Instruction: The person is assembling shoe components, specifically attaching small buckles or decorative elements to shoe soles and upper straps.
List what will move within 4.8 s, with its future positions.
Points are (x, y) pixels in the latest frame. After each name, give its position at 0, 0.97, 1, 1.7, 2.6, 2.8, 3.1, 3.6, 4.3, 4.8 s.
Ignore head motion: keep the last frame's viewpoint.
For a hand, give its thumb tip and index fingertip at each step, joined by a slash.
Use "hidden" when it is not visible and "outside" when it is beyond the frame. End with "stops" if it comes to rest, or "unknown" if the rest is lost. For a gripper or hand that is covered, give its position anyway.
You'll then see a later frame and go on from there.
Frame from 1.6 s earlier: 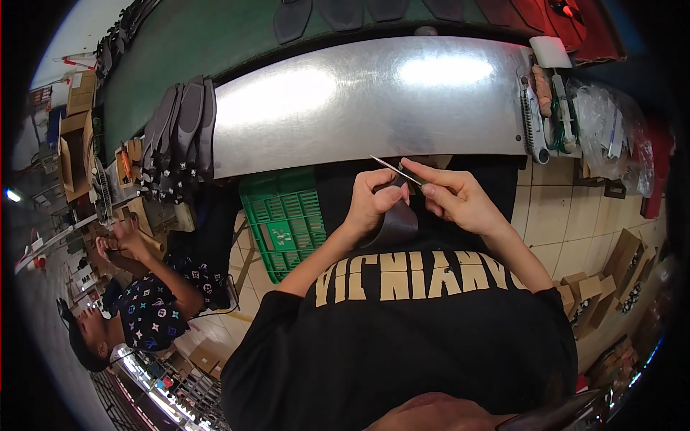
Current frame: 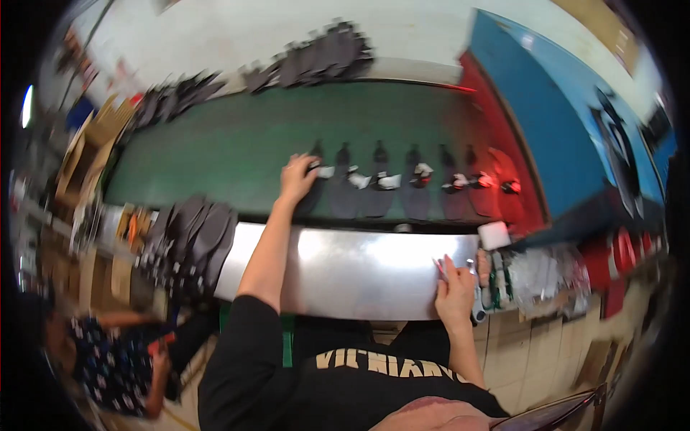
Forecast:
black heeled shoe sole: (312, 181) (416, 308) (422, 308) (390, 323) (391, 325) (392, 327) (401, 330) stops
left hand: (315, 170)/(312, 157) (375, 321)/(382, 299) (377, 319)/(383, 298) (355, 317)/(358, 297) (359, 321)/(362, 300) (359, 324)/(363, 305) (358, 326)/(365, 310) (358, 330)/(370, 316) (364, 325)/(373, 308) (365, 321)/(374, 304)
right hand: (443, 282)/(446, 260) (421, 314)/(422, 290) (433, 312)/(435, 289) (391, 342)/(393, 314) (392, 340)/(391, 314) (392, 339)/(390, 314) (391, 339)/(390, 315) (387, 339)/(386, 316) (384, 341)/(385, 331) (384, 339)/(387, 330)

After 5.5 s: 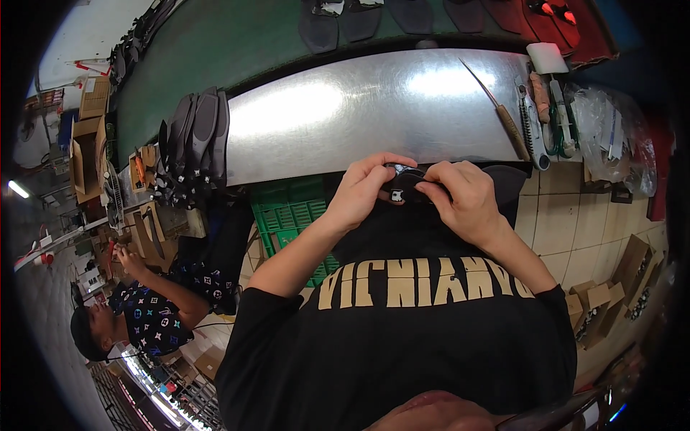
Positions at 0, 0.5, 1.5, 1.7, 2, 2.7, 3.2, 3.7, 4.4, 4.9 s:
wooden-handled metal awl: (500, 108) (500, 108) (419, 175) (428, 161) (413, 187) (397, 192) (385, 183) (415, 85) (435, 84) (437, 80)
black heeled shoe sole: (447, 183) (436, 187) (425, 99) (429, 103) (446, 128) (384, 72) (297, 92) (133, 149) hidden hidden
black heeled shoe sole: (320, 19) (320, 19) (320, 19) (320, 19) (320, 19) (320, 19) (320, 19) (320, 19) (307, 29) (304, 28)
left hand: (392, 171)/(411, 163) (400, 174)/(407, 174) (379, 130)/(387, 135) (374, 128)/(391, 136) (349, 132)/(395, 144) (324, 117)/(372, 129) (288, 107)/(328, 112) (146, 157)/(137, 156) (310, 14)/(295, 4) (308, 32)/(300, 22)
right hand: (426, 185)/(436, 180) (427, 182)/(430, 178) (417, 176)/(411, 141) (427, 165)/(415, 148) (412, 186)/(403, 154) (406, 191)/(403, 184) (394, 179)/(393, 182) (424, 85)/(422, 81) (431, 82)/(429, 75) (436, 82)/(428, 72)

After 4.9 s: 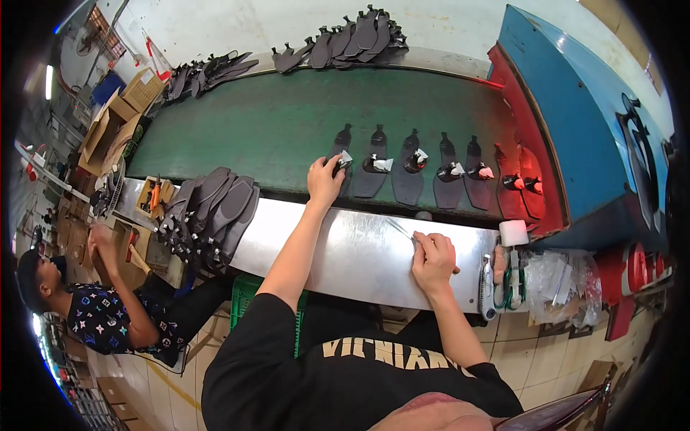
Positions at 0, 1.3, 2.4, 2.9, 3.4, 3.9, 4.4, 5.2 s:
wooden-handled metal awl: (423, 245) (450, 256) stops
black heeled shoe sole: (339, 164) (404, 309) (400, 316) (401, 322) stops
left hand: (341, 171)/(338, 158) (373, 299)/(379, 282) (372, 308)/(381, 291) (365, 313)/(380, 299) (369, 307)/(385, 293) (373, 310)/(387, 290) (372, 306)/(386, 288) (372, 305)/(385, 303)
right hand: (422, 245)/(418, 236) (403, 323)/(410, 298) (402, 326)/(405, 304) (396, 327)/(400, 307) (394, 325)/(395, 309) (395, 320)/(393, 315) (385, 327)/(391, 317) (393, 322)/(402, 318)

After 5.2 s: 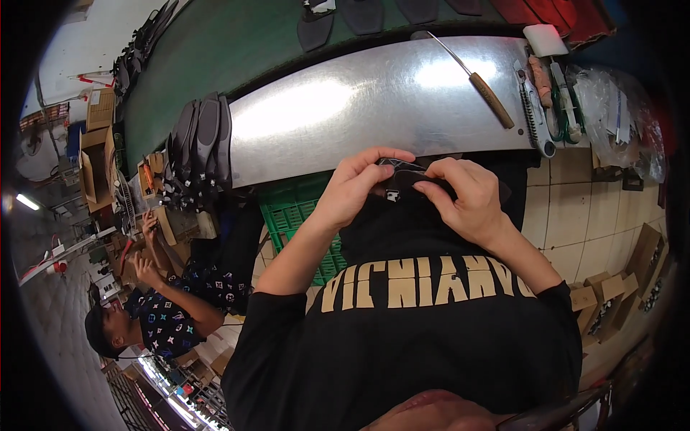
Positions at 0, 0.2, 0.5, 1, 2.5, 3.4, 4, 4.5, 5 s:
wooden-handled metal awl: (473, 77) (473, 77) (473, 77) (466, 71) (411, 169) (399, 174) (438, 105) (487, 74) (490, 65)
black heeled shoe sole: (442, 183) (444, 185) (438, 189) (397, 128) (402, 126) (305, 55) (165, 175) hidden hidden
black heeled shoe sole: (316, 19) (316, 19) (316, 19) (316, 19) (316, 19) (316, 19) (316, 19) (300, 21) (293, 26)
left hand: (390, 168)/(408, 161) (396, 171)/(408, 167) (397, 172)/(405, 170) (329, 150)/(337, 136) (301, 141)/(367, 142) (260, 105)/(296, 93) (159, 186)/(156, 192) (301, 12)/(290, 6) (285, 22)/(275, 10)
right hand: (425, 184)/(435, 176) (422, 184)/(432, 175) (423, 184)/(427, 174) (471, 95)/(465, 83) (412, 172)/(398, 158) (392, 172)/(391, 169) (442, 110)/(440, 101) (495, 93)/(490, 70) (485, 89)/(479, 58)

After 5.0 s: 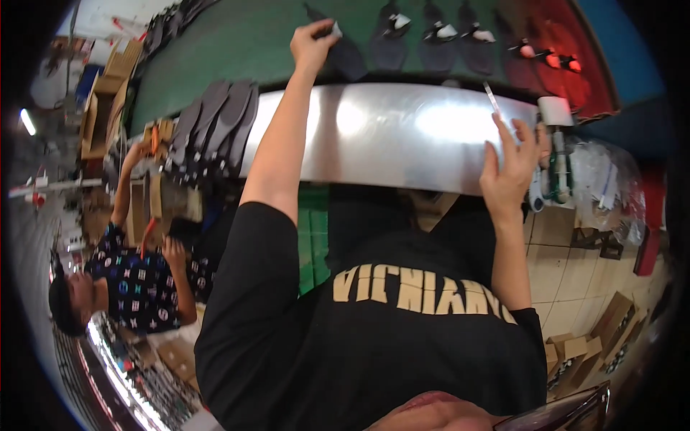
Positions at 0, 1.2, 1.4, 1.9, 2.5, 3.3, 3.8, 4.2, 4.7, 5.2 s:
black heeled shoe sole: (337, 45) (434, 204) (433, 205) (435, 206) (440, 216) (432, 213) (437, 215) (430, 210) (438, 209) (432, 213)
left hand: (334, 40)/(329, 26) (396, 191)/(403, 166) (396, 194)/(404, 170) (399, 197)/(408, 172) (389, 204)/(402, 183) (391, 207)/(407, 184) (390, 199)/(408, 173) (392, 199)/(414, 170) (394, 199)/(413, 173) (393, 198)/(414, 175)
right hand: (494, 146)/(496, 120) (430, 219)/(435, 182) (429, 221)/(432, 186) (429, 221)/(431, 187) (429, 225)/(434, 190) (424, 219)/(424, 191) (422, 212)/(420, 203) (425, 208)/(422, 201) (422, 218)/(416, 204) (412, 225)/(417, 210)

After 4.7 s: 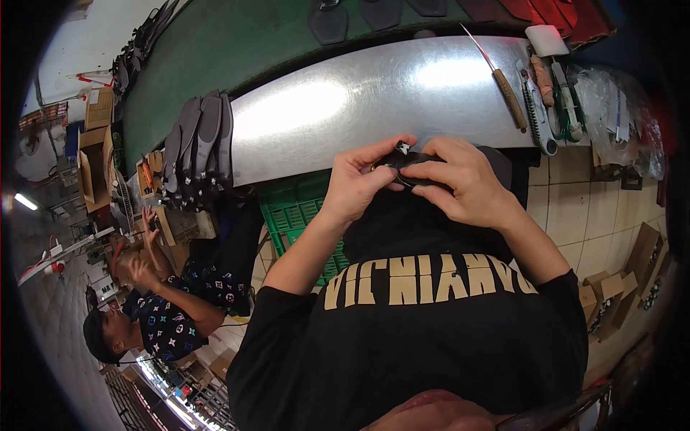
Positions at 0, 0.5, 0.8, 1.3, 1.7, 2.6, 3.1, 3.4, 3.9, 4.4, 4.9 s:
wooden-handled metal awl: (496, 73) (496, 73) (496, 73) (496, 73) (496, 73) (489, 79) (413, 172) (421, 147) (426, 160) (401, 186) (407, 164)
black heeled shoe sole: (444, 169) (440, 175) (438, 176) (447, 177) (446, 182) (377, 107) (411, 101) (412, 107) (424, 120) (424, 126) (361, 84)
left hand: (390, 171)/(406, 137) (389, 170)/(407, 139) (378, 151)/(395, 125) (389, 159)/(409, 156) (398, 172)/(409, 166) (336, 140)/(350, 132) (372, 132)/(385, 133) (369, 128)/(385, 136) (322, 135)/(375, 144) (284, 152)/(358, 141) (341, 117)/(367, 124)
right hand: (426, 186)/(416, 172) (417, 195)/(419, 178) (415, 193)/(416, 178) (420, 177)/(432, 173) (422, 180)/(429, 170) (492, 90)/(492, 68) (414, 177)/(404, 140) (423, 158)/(407, 141) (425, 167)/(403, 156) (411, 195)/(397, 189) (409, 174)/(407, 166)

